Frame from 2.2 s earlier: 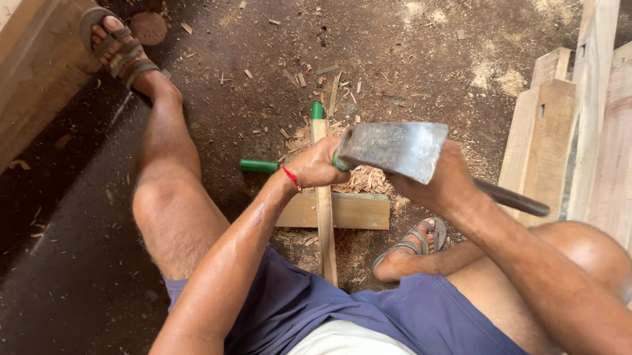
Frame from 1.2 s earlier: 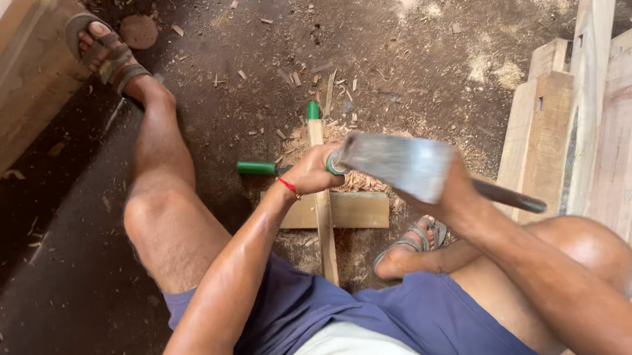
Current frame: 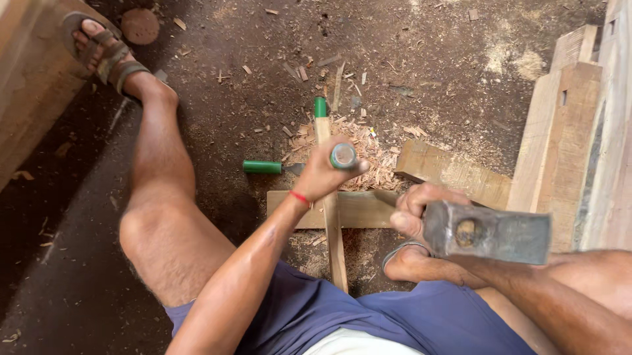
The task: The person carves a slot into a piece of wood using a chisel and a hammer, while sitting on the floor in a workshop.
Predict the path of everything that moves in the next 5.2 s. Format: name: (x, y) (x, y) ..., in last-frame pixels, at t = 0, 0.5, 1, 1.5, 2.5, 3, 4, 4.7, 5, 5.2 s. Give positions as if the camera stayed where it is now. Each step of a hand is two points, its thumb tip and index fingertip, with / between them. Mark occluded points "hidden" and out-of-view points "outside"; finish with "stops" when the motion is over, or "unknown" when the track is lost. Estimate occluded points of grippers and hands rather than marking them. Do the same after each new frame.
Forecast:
adze-head hammer with dark wooden handle: (484, 233) (453, 249) (422, 232) (412, 228) (410, 223) (428, 204) (409, 243) (402, 183) (525, 223) (395, 163)
narrow chisel with green handle: (342, 157) (293, 126) (355, 216) (354, 213) (350, 210) (353, 210) (354, 205) (344, 167) (352, 168) (340, 170)
left hand: (368, 176)/(357, 167) (335, 115)/(313, 109) (371, 224)/(372, 210) (365, 226)/(367, 208) (360, 224)/(364, 207) (359, 223)/(365, 205) (364, 215)/(368, 198) (365, 190)/(374, 172) (352, 192)/(361, 178) (352, 191)/(363, 173)
right hand: (396, 223)/(417, 226) (380, 244)/(374, 232) (382, 240)/(392, 236) (382, 235)/(392, 231) (369, 233)/(382, 228) (409, 204)/(412, 193) (426, 229)/(414, 212) (377, 216)/(393, 173) (381, 207)/(397, 169) (377, 205)/(391, 170)

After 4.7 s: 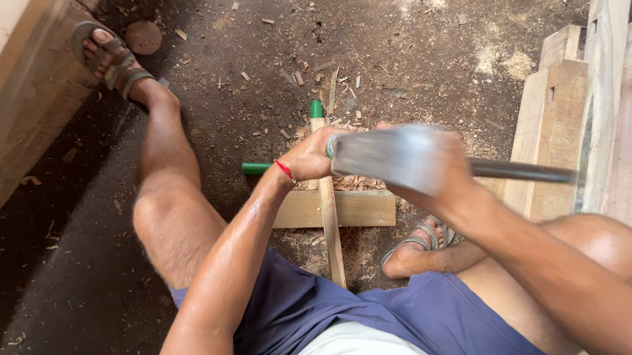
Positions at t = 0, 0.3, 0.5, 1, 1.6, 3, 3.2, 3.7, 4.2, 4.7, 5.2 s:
adze-head hammer with dark wooden handle: (390, 158) (513, 195) (384, 138) (384, 148) (438, 166) (453, 196) (455, 205) (450, 182) (456, 146) (452, 150) (438, 117)
narrow chisel with green handle: (334, 147) (342, 149) (329, 150) (334, 165) (329, 150) (335, 194) (328, 142) (261, 110) (267, 142) (266, 146) (274, 143)
left hand: (354, 171)/(364, 153) (342, 173)/(351, 159) (341, 172)/(353, 154) (339, 178)/(353, 163) (332, 174)/(347, 153) (341, 203)/(344, 192) (354, 142)/(338, 137) (297, 105)/(275, 97) (284, 150)/(265, 132) (280, 154)/(265, 138) (302, 152)/(289, 139)
right hand: (365, 192)/(381, 147) (369, 184)/(386, 144) (365, 182)/(380, 146) (369, 173)/(381, 141) (374, 164)/(382, 139) (387, 196)/(379, 182) (368, 203)/(386, 196) (374, 187)/(390, 188) (378, 161)/(397, 160) (374, 167)/(392, 165) (352, 155)/(362, 138)

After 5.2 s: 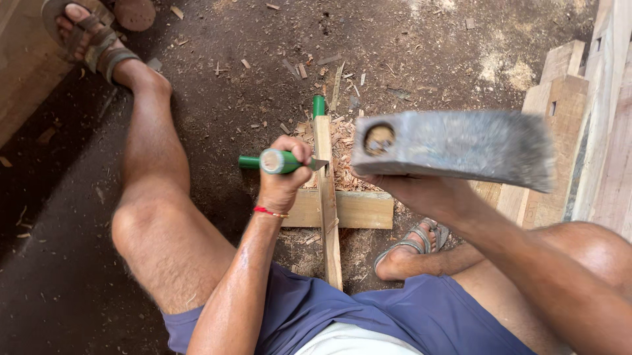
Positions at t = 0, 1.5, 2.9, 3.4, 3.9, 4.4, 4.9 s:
adze-head hammer with dark wooden handle: (449, 146) (394, 194) outside outside (613, 137) (492, 172) (536, 193)
narrow chisel with green handle: (284, 162) (318, 163) (390, 144) (398, 154) (391, 154) (372, 152) (355, 153)
left hand: (311, 171)/(299, 159) (349, 166)/(345, 157) (403, 170)/(417, 139) (392, 172)/(416, 145) (387, 172)/(407, 153) (375, 174)/(392, 154) (358, 175)/(372, 160)
right hand: (365, 178)/(374, 162) (375, 185)/(376, 174) (547, 111)/(580, 122) (558, 132)/(585, 141) (523, 133)/(540, 140) (446, 151)/(444, 145) (437, 159)/(440, 152)

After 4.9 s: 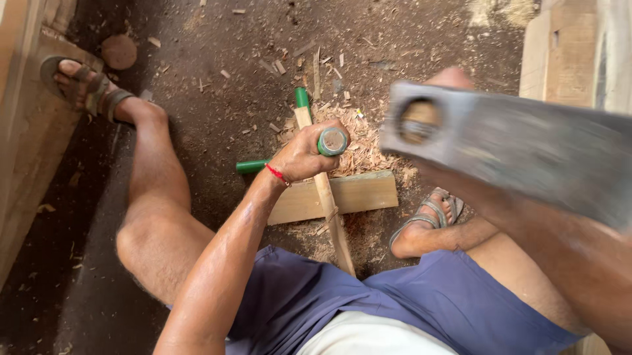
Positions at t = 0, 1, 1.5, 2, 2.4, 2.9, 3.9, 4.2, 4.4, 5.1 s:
adze-head hammer with dark wooden handle: (504, 146) (377, 142) (358, 150) (343, 160) (365, 130) (449, 118) (455, 125) (457, 124) (455, 126) (457, 120)
narrow chisel with green handle: (331, 143) (324, 148) (317, 157) (316, 155) (315, 153) (316, 153) (328, 101) stops
wide chisel with green handle: (252, 167) (252, 167) (252, 167) (252, 167) (252, 167) (252, 167) (252, 167) (260, 163) (260, 162) (250, 105)
left hand: (335, 164)/(345, 146) (331, 165)/(345, 141) (334, 170)/(340, 134) (338, 164)/(335, 155) (332, 167)/(330, 151) (340, 150)/(328, 153) (250, 158)/(231, 164) (258, 167)/(240, 183) (259, 170)/(245, 184) (308, 117)/(289, 92)
right hand: (394, 133)/(397, 125) (375, 155)/(367, 140) (362, 160)/(356, 147) (341, 163)/(348, 149) (357, 133)/(361, 129) (383, 127)/(391, 128) (390, 127)/(392, 124) stops

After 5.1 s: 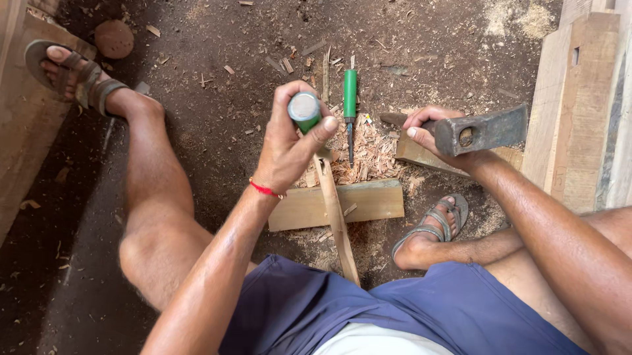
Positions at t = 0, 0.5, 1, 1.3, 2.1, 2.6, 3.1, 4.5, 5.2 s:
adze-head hammer with dark wooden handle: (479, 132) (481, 133) (478, 137) (481, 137) (480, 136) (479, 138) (479, 138) (477, 139) (455, 150)
wide chisel with green handle: (307, 114) (292, 145) (326, 165) (327, 165) (315, 154) (329, 167) (317, 150) (326, 168) (328, 171)
left hand: (333, 122)/(313, 94) (327, 138)/(322, 115) (356, 175)/(361, 153) (352, 177)/(363, 153) (352, 156)/(345, 126) (351, 178)/(363, 155) (362, 156)/(344, 119) (351, 179)/(360, 157) (349, 180)/(358, 160)
right hand: (410, 134)/(411, 129) (412, 139)/(413, 133) (409, 143)/(411, 137) (409, 142)/(410, 136) (410, 143)/(411, 136) (410, 144)/(411, 138) (409, 144)/(411, 139) (408, 145)/(410, 138) (390, 161)/(391, 149)

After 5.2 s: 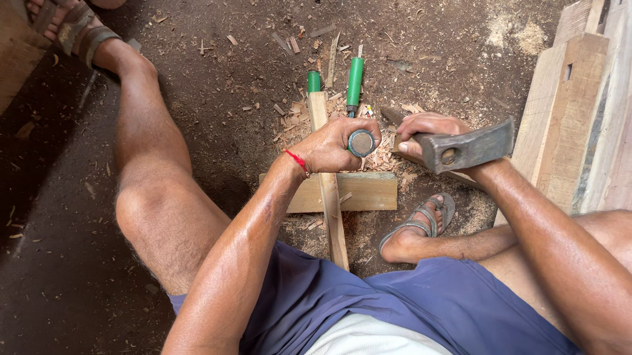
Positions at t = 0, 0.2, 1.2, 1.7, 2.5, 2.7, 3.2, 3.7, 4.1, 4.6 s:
adze-head hammer with dark wooden handle: (466, 149) (460, 155) (482, 154) (462, 145) (438, 164) (375, 149) (397, 157) (438, 180) (446, 196) (465, 211)
wide chisel with green handle: (359, 144) (360, 144) (354, 141) (349, 145) (343, 146) (331, 148) (336, 149) (341, 151) (340, 142) (349, 123)
left hand: (359, 166)/(372, 146) (361, 167)/(372, 147) (354, 165)/(365, 146) (349, 166)/(359, 152) (347, 167)/(367, 146) (342, 172)/(359, 146) (343, 168)/(355, 151) (347, 168)/(362, 153) (347, 161)/(352, 149) (355, 148)/(366, 126)
right hand: (401, 152)/(403, 141) (396, 156)/(399, 145) (400, 145)/(413, 145) (393, 153)/(392, 137) (391, 154)/(387, 147) (390, 161)/(393, 156) (391, 162)/(396, 159) (385, 160)/(394, 161) (375, 172)/(392, 176) (377, 194)/(397, 197)

